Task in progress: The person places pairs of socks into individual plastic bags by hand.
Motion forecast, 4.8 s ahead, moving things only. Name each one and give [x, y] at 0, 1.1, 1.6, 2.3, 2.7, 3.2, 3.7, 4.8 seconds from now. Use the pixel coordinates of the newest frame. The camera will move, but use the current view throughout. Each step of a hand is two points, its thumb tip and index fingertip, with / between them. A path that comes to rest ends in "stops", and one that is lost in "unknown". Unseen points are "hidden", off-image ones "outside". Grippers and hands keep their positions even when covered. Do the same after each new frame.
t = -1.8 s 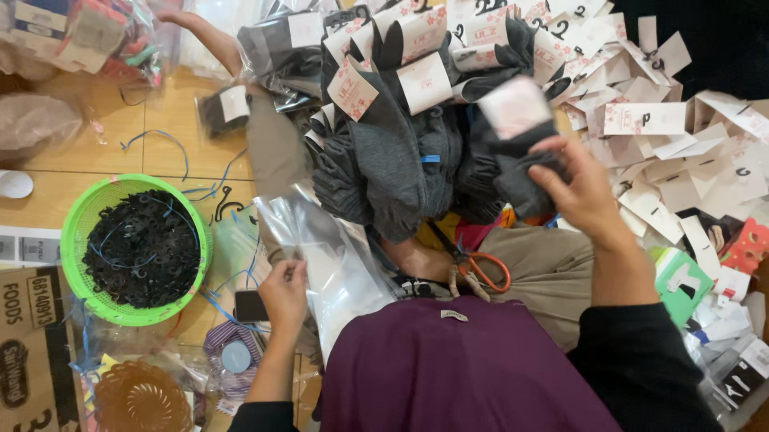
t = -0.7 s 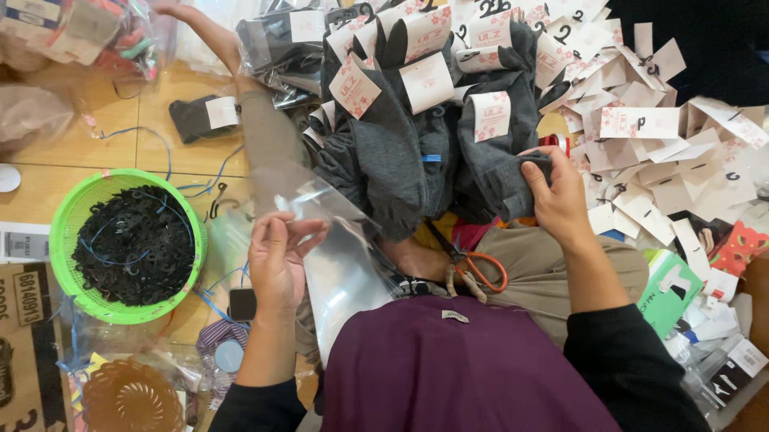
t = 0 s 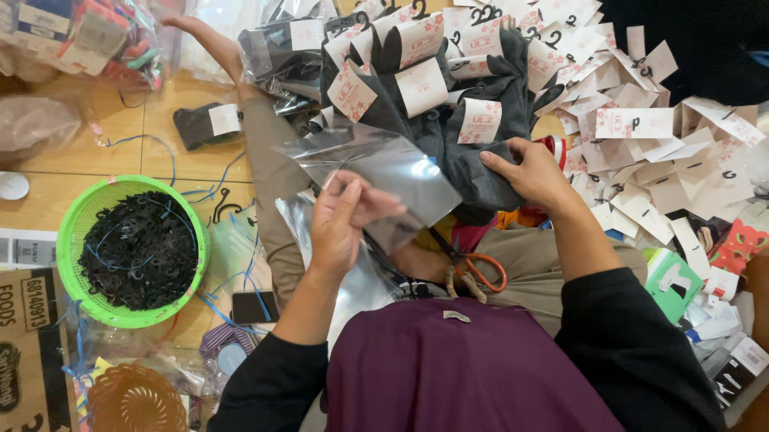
dark gray sock pair with label: [483, 154] [426, 256] [484, 180] [454, 270] [416, 254] [388, 196] [402, 201] [425, 270]
clear plastic bag: [379, 178] [385, 342] [386, 206] [309, 166] [419, 156] [365, 131] [386, 172] [421, 287]
left hand: [354, 184]/[361, 186] [392, 265]/[401, 266] [461, 313]/[464, 191] [280, 160]/[288, 170] [360, 196]/[425, 165] [327, 167]/[361, 118] [375, 198]/[431, 163] [439, 229]/[444, 203]
right hand: [479, 157]/[492, 156] [454, 267]/[441, 260] [503, 186]/[510, 144] [494, 285]/[480, 258] [443, 267]/[439, 225] [409, 267]/[415, 234] [437, 260]/[407, 223] [470, 195]/[464, 166]

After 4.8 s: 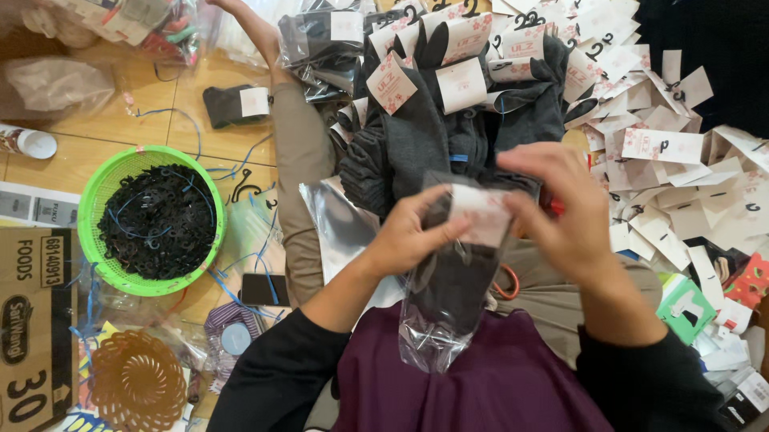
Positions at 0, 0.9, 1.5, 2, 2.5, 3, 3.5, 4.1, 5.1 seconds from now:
dark gray sock pair with label: [459, 258] [510, 278] [487, 278] [502, 273] [480, 259] [315, 77] hidden hidden hidden
clear plastic bag: [454, 274] [513, 253] [490, 258] [504, 252] [480, 246] [310, 81] hidden hidden hidden
stack of clear plastic bags: [342, 234] [342, 234] [342, 234] [342, 234] [342, 234] [342, 234] [321, 273] [325, 255] [368, 273]
left hand: [467, 224]/[473, 199] [466, 218]/[488, 198] [437, 232]/[463, 234] [447, 241]/[469, 243] [452, 251]/[457, 242] [317, 234]/[296, 224] [319, 266]/[314, 251] [304, 277]/[299, 266] [339, 257]/[334, 257]
right hand: [505, 192]/[503, 162] [555, 228]/[556, 210] [553, 215]/[544, 203] [568, 227]/[566, 231] [513, 246]/[512, 217] [376, 156]/[458, 59] [312, 268]/[283, 266] [332, 268]/[339, 261] [432, 215]/[407, 208]

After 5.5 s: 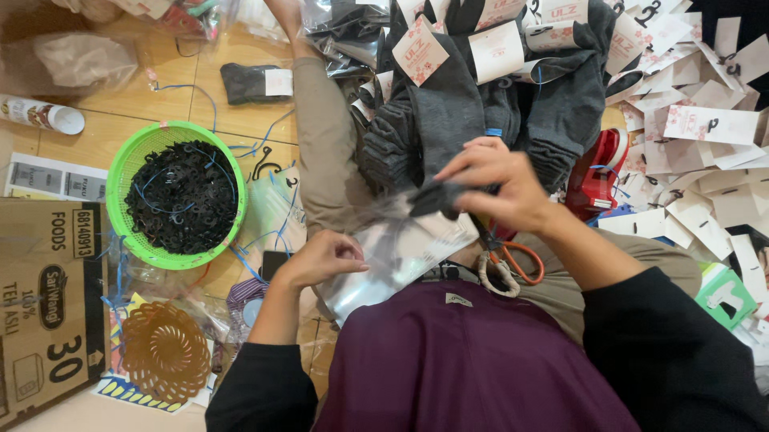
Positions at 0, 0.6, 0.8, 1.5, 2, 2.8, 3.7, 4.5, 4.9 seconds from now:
dark gray sock pair with label: [447, 120] [453, 125] [457, 122] [413, 213] [433, 196] [453, 149] [460, 201] [505, 183] [547, 278]
clear plastic bag: [384, 246] [356, 185] [366, 165] [382, 104] [376, 107] [450, 117] [457, 222] [500, 213] [549, 244]
left hand: [366, 270]/[362, 264] [326, 188]/[336, 169] [328, 157]/[338, 165] [355, 124]/[405, 117] [389, 154]/[465, 111] [438, 181]/[483, 163] [455, 169]/[457, 152] [494, 226]/[495, 204] [520, 240]/[543, 218]
right hand: [450, 201]/[444, 192] [466, 117]/[486, 97] [471, 120]/[489, 107] [439, 221]/[428, 177] [447, 204]/[465, 155] [467, 226]/[435, 185] [464, 319]/[457, 313] [578, 214]/[547, 199] [592, 246]/[578, 219]

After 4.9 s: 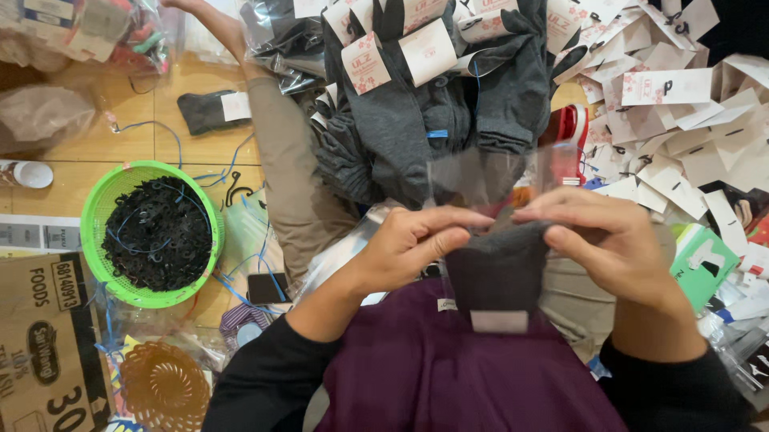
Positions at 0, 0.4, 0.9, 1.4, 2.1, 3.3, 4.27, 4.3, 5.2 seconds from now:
dark gray sock pair with label: [499, 276] [476, 278] [479, 272] [478, 264] [289, 21] hidden hidden hidden hidden
dark gray sock pair with label: [513, 90] [513, 90] [513, 90] [513, 90] [502, 94] [492, 130] [436, 196] [435, 190] [418, 148]
clear plastic bag: [495, 242] [475, 255] [480, 251] [479, 244] [286, 24] hidden hidden hidden hidden
clear plastic bag: hidden hidden hidden hidden hidden [333, 234] [421, 103] [417, 101] [405, 131]
left hand: [465, 243]/[488, 216] [434, 214]/[458, 217] [443, 221]/[465, 215] [468, 232]/[473, 219] [352, 180]/[348, 184] [294, 215]/[309, 214] [387, 171]/[447, 122] [387, 169]/[457, 129] [412, 166]/[437, 147]
right hand: [541, 236]/[526, 210] [550, 174]/[550, 168] [569, 192]/[569, 196] [512, 218]/[518, 201] [513, 159]/[510, 122] [490, 130]/[510, 104] [454, 211]/[473, 162] [453, 204]/[474, 165] [448, 237]/[431, 185]

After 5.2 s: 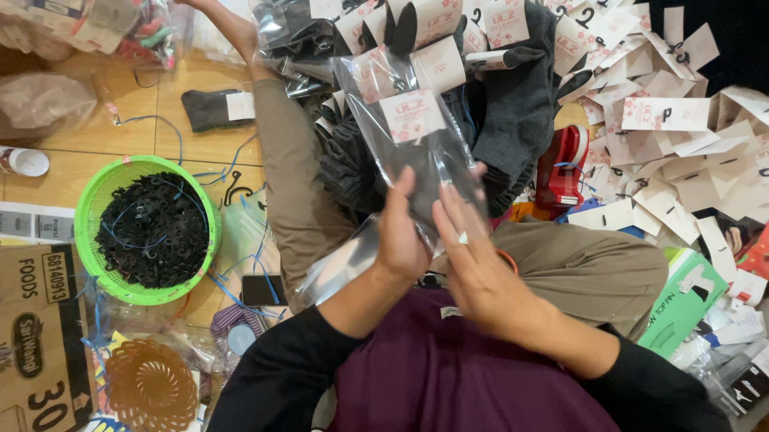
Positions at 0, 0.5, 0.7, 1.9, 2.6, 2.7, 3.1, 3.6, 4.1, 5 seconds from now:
dark gray sock pair with label: [427, 162] [468, 244] [423, 210] [506, 291] [490, 281] [491, 280] [485, 276] [393, 129] [300, 54] [300, 54]
dark gray sock pair with label: [517, 96] [517, 96] [517, 96] [517, 96] [517, 96] [517, 96] [517, 96] [517, 96] [524, 83] [510, 142]
clear plastic bag: [415, 144] [504, 292] [425, 240] [508, 265] [488, 264] [490, 262] [484, 258] [399, 124] [298, 55] [298, 55]
left hand: [418, 178]/[443, 161] [400, 166]/[443, 165] [403, 163]/[412, 159] [480, 251]/[500, 210] [453, 237]/[477, 238] [450, 244]/[476, 238] [467, 248]/[472, 236] [364, 181]/[378, 165] [354, 229]/[347, 224] [370, 287]/[367, 282]
right hand: [451, 251]/[438, 200] [503, 299]/[495, 309] [466, 339]/[445, 338] [548, 239]/[545, 222] [571, 192]/[572, 193] [573, 207]/[572, 211] [553, 201]/[553, 215] [489, 206]/[513, 182] [531, 161]/[529, 141] [517, 148]/[536, 130]

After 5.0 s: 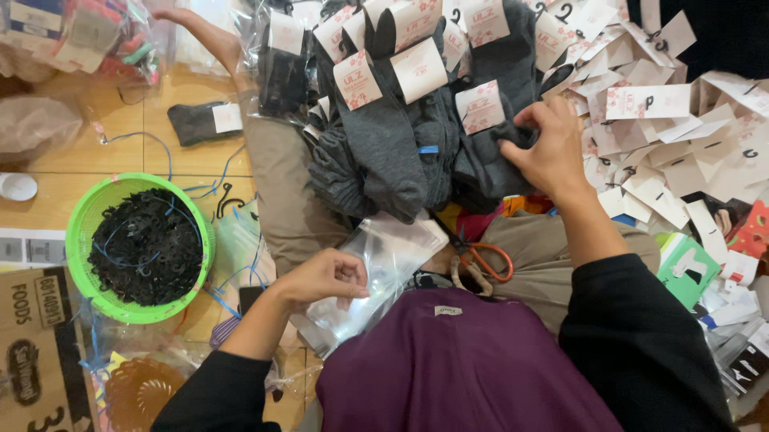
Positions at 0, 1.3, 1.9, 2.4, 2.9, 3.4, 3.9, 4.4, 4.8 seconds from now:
dark gray sock pair with label: [493, 142] [438, 227] [423, 155] [458, 177] [463, 237] [511, 217] [512, 294] [469, 283] [477, 278]
clear plastic bag: [367, 274] [422, 127] [418, 149] [458, 189] [452, 261] [500, 226] [510, 264] [465, 265] [472, 262]
left hand: [366, 292]/[363, 288] [383, 192]/[447, 165] [424, 215]/[408, 186] [404, 177]/[428, 165] [464, 230]/[471, 201] [465, 264]/[465, 256] [474, 263]/[482, 197] [417, 219]/[439, 216] [430, 223]/[451, 220]
right hand: [504, 145]/[521, 126] [450, 229]/[460, 202] [442, 224]/[417, 188] [543, 291]/[462, 304] [478, 159]/[473, 149] [573, 129]/[585, 113] [547, 248]/[552, 206] [563, 181]/[566, 175] [562, 201]/[561, 203]

